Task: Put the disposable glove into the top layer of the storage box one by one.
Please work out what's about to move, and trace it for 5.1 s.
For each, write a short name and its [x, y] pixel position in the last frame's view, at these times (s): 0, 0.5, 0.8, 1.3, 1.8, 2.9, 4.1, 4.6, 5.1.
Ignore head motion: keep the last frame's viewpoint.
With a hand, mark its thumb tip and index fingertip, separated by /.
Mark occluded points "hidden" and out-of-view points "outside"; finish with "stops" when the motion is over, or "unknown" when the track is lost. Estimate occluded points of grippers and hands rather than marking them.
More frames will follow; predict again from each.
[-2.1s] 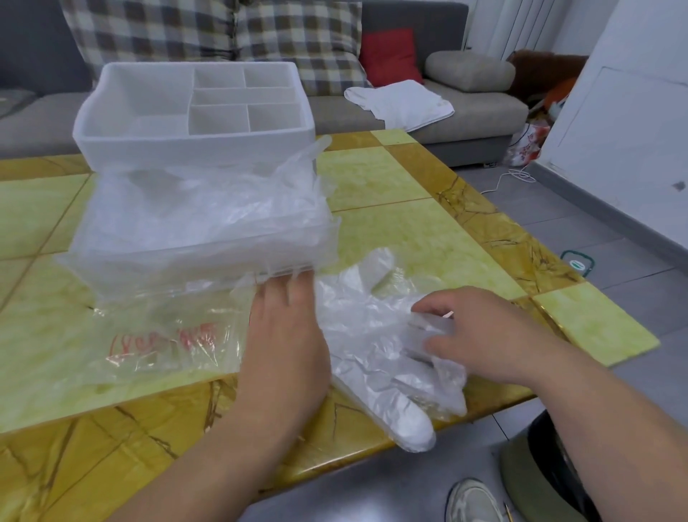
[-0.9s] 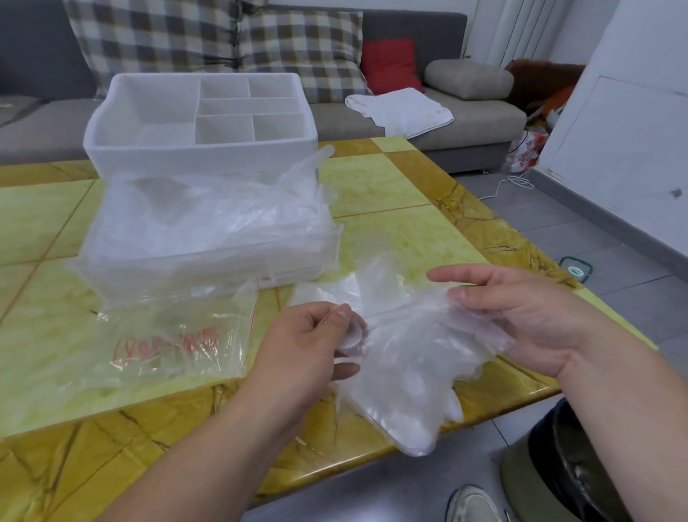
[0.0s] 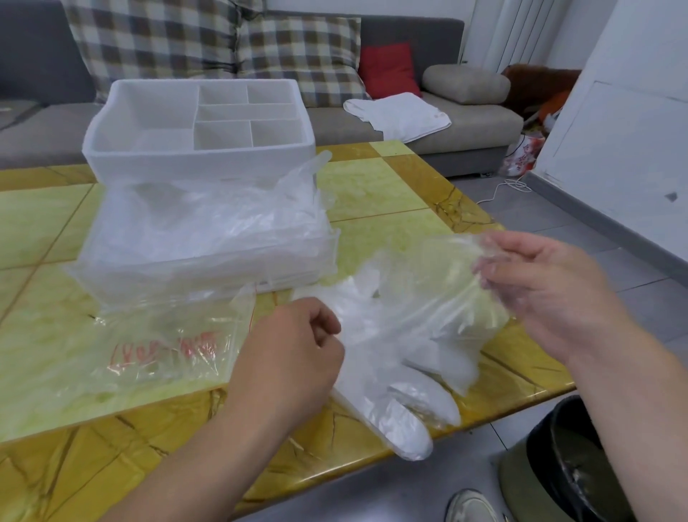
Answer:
clear disposable plastic gloves: [435, 301] [429, 407] [394, 409] [372, 389] [375, 398] [378, 379] [401, 361] [398, 352] [394, 354]
left hand: [330, 332]/[344, 332] [400, 389]/[395, 395] [350, 393]/[341, 408] [336, 358]/[322, 377] [350, 359]/[336, 369] [356, 358]/[345, 368] [358, 310]/[355, 317] [364, 299]/[362, 316] [354, 292]/[352, 311]
right hand: [472, 275]/[470, 236] [427, 348]/[387, 300] [370, 301]/[357, 299] [371, 322]/[372, 301] [393, 292]/[392, 293] [379, 315]/[375, 313] [428, 239]/[410, 261] [477, 240]/[485, 249] [445, 315]/[459, 311]

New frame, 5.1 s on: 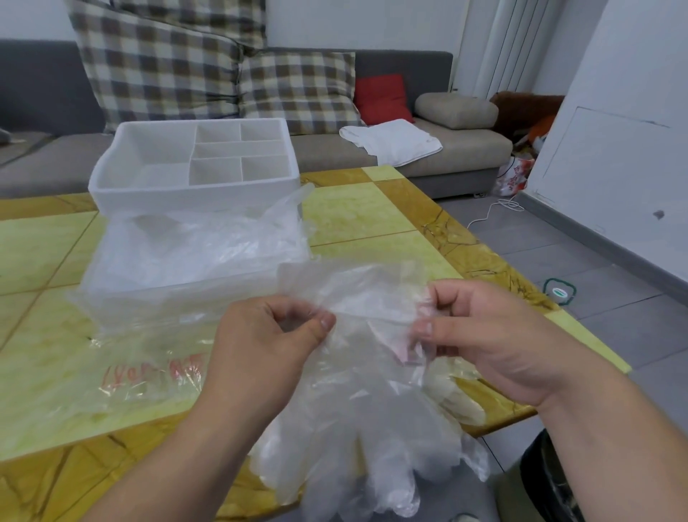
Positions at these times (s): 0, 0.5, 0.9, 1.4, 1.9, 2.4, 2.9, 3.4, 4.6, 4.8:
clear disposable plastic gloves: [365, 371] [372, 376] [386, 382] [381, 377] [387, 385] [386, 389] [385, 387] [374, 394] [289, 300] [233, 266]
left hand: [331, 314]/[329, 331] [341, 323]/[338, 332] [354, 315]/[346, 309] [347, 304]/[334, 259] [347, 317]/[347, 295] [360, 329]/[353, 300] [349, 323]/[350, 331] [354, 331]/[330, 339] [216, 157]/[173, 75] [253, 197]/[222, 192]
right hand: [411, 334]/[423, 330] [417, 302]/[412, 270] [405, 312]/[395, 310] [403, 319]/[394, 316] [408, 326]/[398, 320] [404, 335]/[404, 323] [401, 332]/[396, 325] [403, 319]/[405, 314] [300, 224]/[284, 221] [210, 175]/[228, 179]

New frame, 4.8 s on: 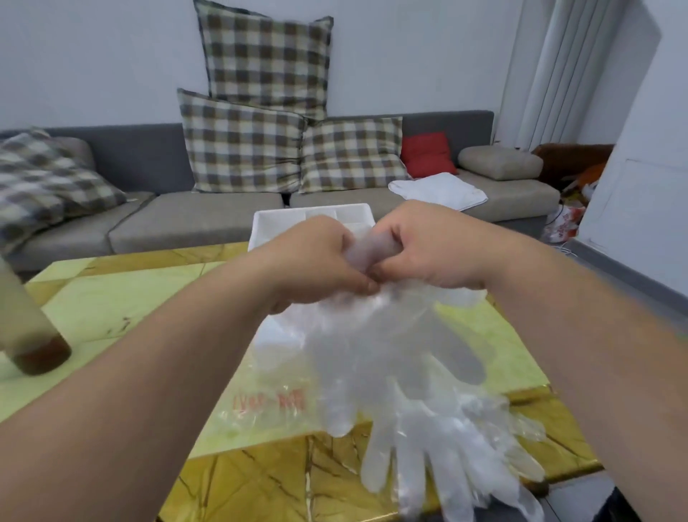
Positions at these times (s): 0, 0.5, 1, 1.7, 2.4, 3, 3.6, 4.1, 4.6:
clear disposable plastic gloves: [376, 334] [341, 286] [301, 293] [320, 313] [336, 311] [320, 303] stops
clear disposable plastic gloves: [446, 436] [446, 436] [446, 436] [446, 436] [446, 436] [440, 408] [459, 416] [462, 415] [424, 418]
left hand: [385, 290]/[356, 280] [318, 258]/[311, 255] [254, 287]/[250, 288] [278, 327]/[305, 302] [310, 327]/[311, 302] [395, 357]/[392, 366] [433, 401]/[384, 381] [429, 363]/[426, 361] [388, 359]/[382, 320]
right hand: [365, 279]/[363, 273] [364, 216]/[343, 200] [344, 313]/[321, 304] [349, 316]/[316, 304] [377, 291]/[365, 295] [429, 370]/[453, 374] [454, 396]/[448, 379] [478, 386]/[452, 351] [436, 345]/[427, 326]

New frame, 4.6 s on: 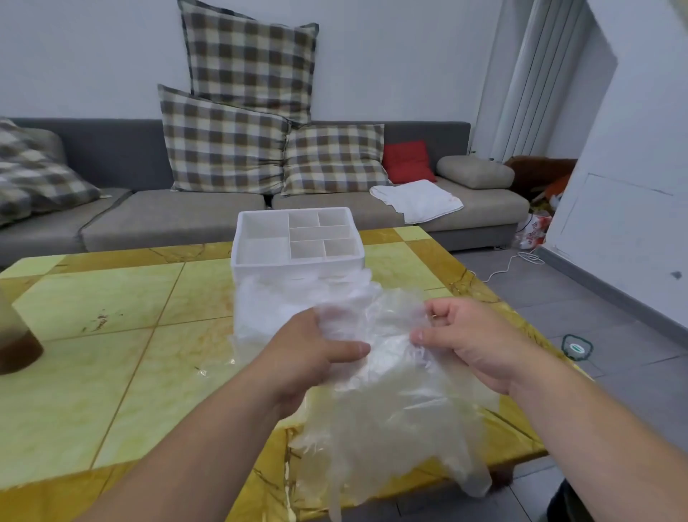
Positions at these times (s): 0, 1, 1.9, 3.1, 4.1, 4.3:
clear disposable plastic gloves: [392, 393] [349, 295] [302, 313] [313, 313] [336, 302] [329, 300]
left hand: [366, 353]/[361, 317] [311, 257]/[311, 255] [275, 318]/[300, 291] [286, 325]/[311, 300] [328, 321]/[313, 312] [325, 322]/[311, 311]
right hand: [410, 341]/[402, 324] [342, 207]/[336, 182] [319, 316]/[308, 308] [329, 312]/[294, 294] [351, 271]/[326, 263] [370, 314]/[334, 303]

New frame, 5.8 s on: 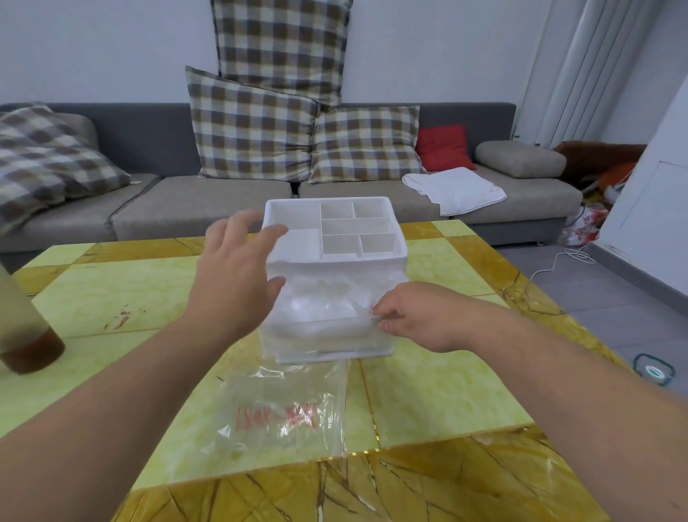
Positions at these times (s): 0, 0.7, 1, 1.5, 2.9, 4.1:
white storage box with drawers: [333, 271] [326, 290] [327, 292] [329, 290] [328, 287] [326, 296]
translucent plastic drawer: [328, 326] [330, 318] [334, 313] [333, 311] [338, 307] [330, 315]
clear plastic bag with red writing: [279, 415] [279, 415] [279, 415] [279, 415] [279, 415] [276, 491]
left hand: [282, 278]/[281, 237] [281, 307]/[263, 292] [291, 324]/[272, 295] [297, 304]/[289, 264] [329, 309]/[318, 270] [262, 429]/[212, 396]
right hand: [383, 318]/[402, 331] [388, 319]/[365, 316] [404, 316]/[372, 306] [393, 330]/[353, 314] [382, 334]/[356, 306] [333, 448]/[352, 445]

